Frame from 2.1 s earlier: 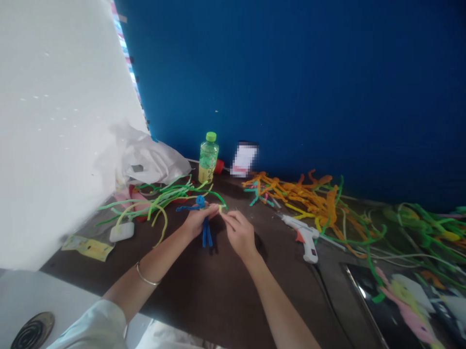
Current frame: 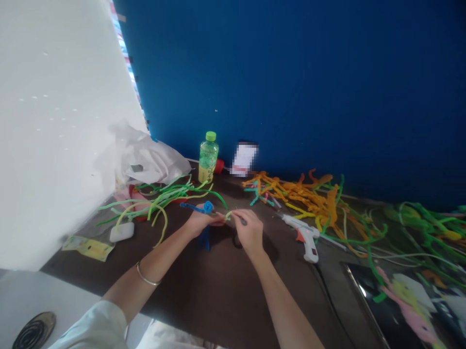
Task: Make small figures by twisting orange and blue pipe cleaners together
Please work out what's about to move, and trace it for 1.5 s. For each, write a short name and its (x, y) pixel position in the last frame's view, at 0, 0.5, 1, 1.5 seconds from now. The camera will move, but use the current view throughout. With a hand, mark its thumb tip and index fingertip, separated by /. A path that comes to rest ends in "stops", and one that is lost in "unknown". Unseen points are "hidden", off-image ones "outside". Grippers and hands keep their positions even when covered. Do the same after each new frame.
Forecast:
short pale yellow-green pipe cleaner: (228, 216) (224, 212) (221, 209) (227, 214)
left hand: (226, 217)/(215, 212) (221, 209)/(212, 210) (217, 206)/(209, 205) (223, 213)/(212, 210)

